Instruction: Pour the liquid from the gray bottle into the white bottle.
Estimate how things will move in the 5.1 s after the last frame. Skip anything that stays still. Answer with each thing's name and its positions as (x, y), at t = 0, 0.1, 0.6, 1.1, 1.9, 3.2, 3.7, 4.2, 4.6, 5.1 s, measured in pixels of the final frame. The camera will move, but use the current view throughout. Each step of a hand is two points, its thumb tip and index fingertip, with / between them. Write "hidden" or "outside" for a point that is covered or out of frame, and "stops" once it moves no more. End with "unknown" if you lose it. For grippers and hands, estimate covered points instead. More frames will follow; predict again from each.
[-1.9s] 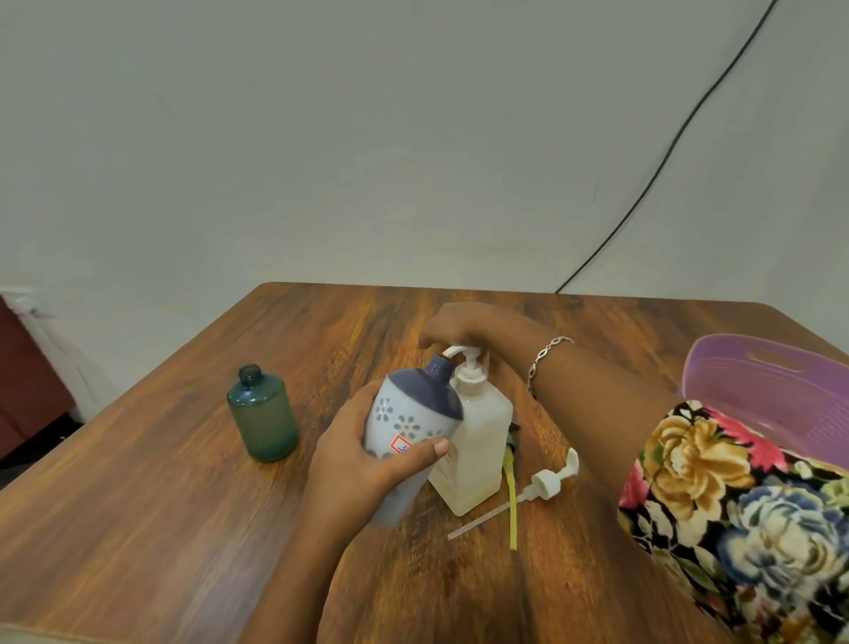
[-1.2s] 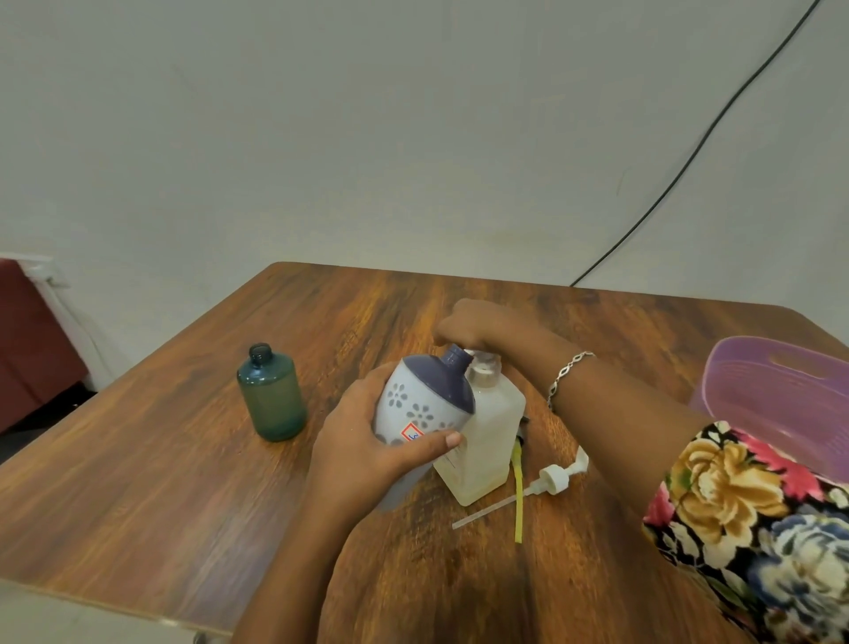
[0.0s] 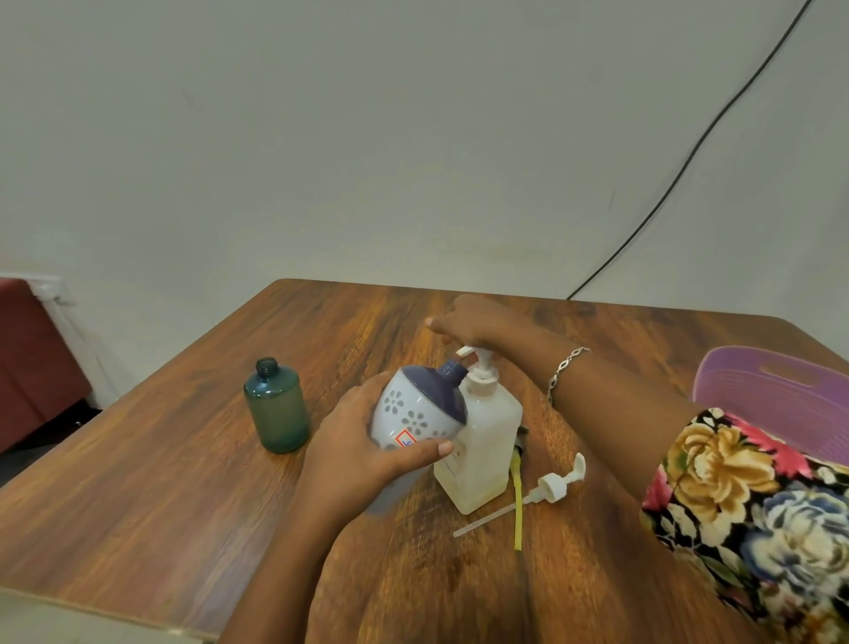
right hand: (423, 318)/(444, 336) (422, 320)/(442, 337) (425, 318)/(444, 345) (434, 326)/(441, 334) (451, 340)/(460, 359) (435, 313)/(447, 326) (432, 306)/(448, 321) (438, 312)/(453, 330) (442, 310)/(450, 319) (443, 315)/(450, 320)

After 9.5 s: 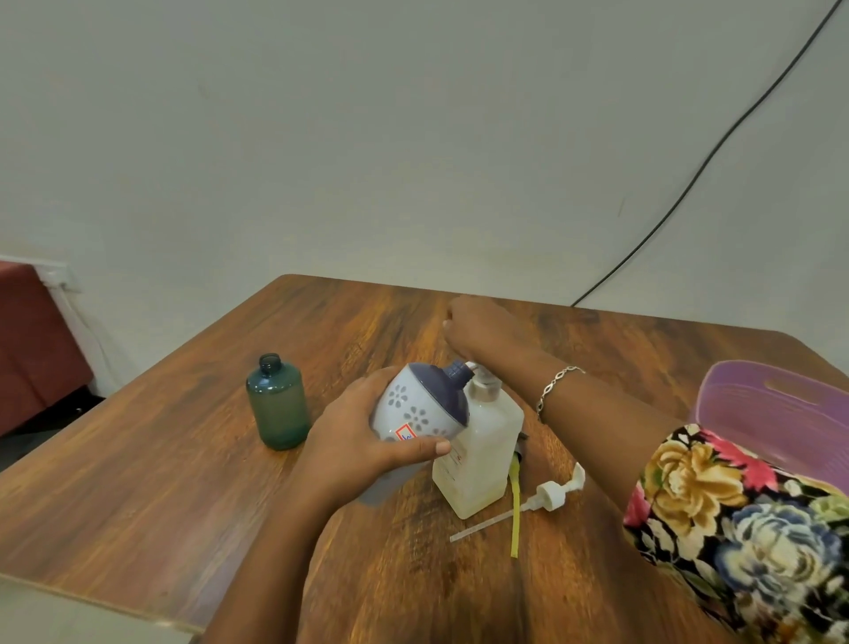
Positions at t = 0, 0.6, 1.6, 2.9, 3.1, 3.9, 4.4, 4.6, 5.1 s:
right hand: (455, 321)/(453, 332) (450, 313)/(451, 323) (465, 319)/(458, 325) (477, 316)/(467, 317) (472, 313)/(466, 312) (470, 313)/(464, 319) (465, 311)/(459, 312) (460, 306)/(454, 307) (470, 316)/(465, 327)

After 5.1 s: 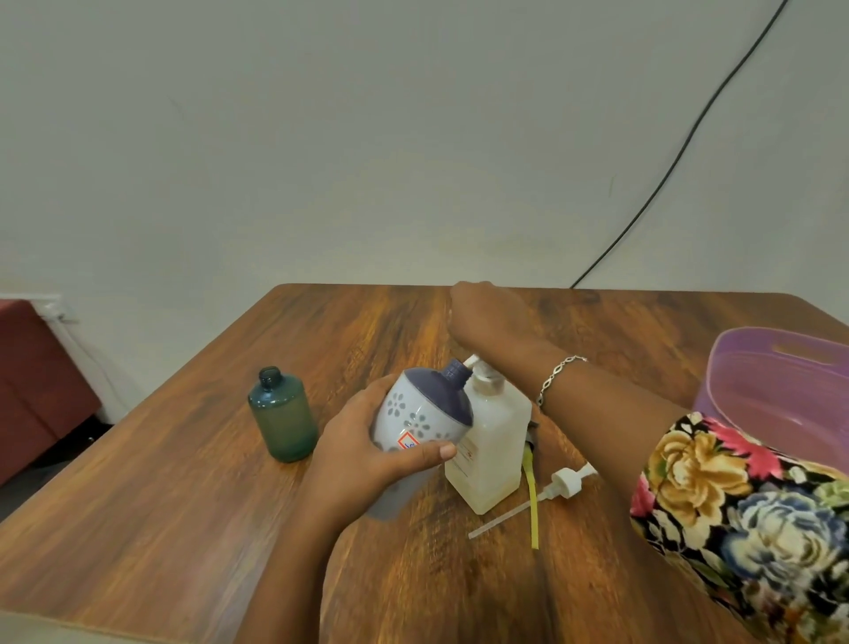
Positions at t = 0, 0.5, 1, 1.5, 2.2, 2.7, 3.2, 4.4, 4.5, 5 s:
right hand: (467, 310)/(464, 321) (475, 310)/(474, 323) (469, 308)/(461, 312) (466, 305)/(462, 315) (468, 309)/(460, 311) (465, 311)/(461, 311) (466, 306)/(462, 310) (458, 306)/(459, 308) stops

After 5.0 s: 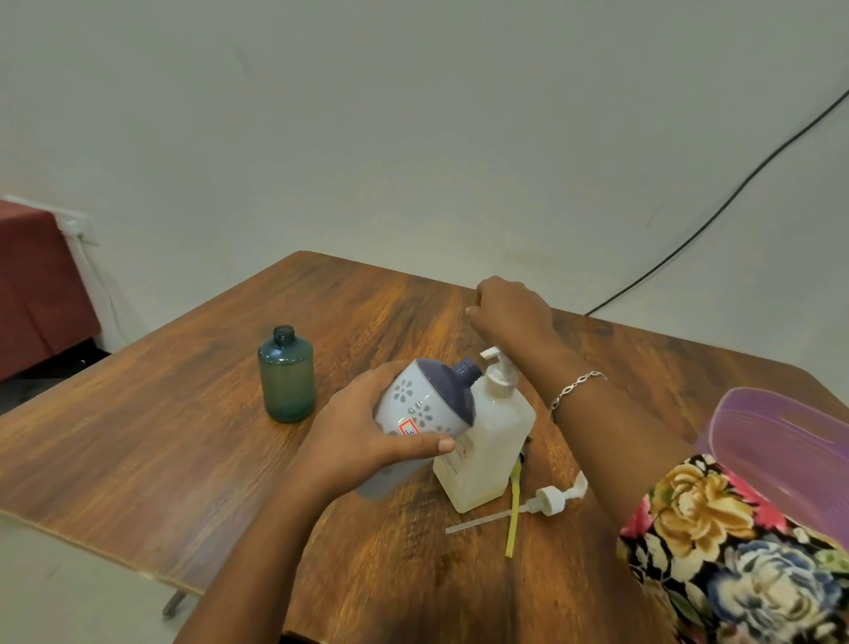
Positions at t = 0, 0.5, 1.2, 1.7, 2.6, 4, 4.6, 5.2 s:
right hand: (480, 301)/(480, 302) (477, 306)/(478, 308) (474, 290)/(478, 291) (474, 295)/(477, 297) (476, 302)/(479, 303) (474, 278)/(481, 280) (477, 286)/(480, 288) (478, 290)/(483, 295)

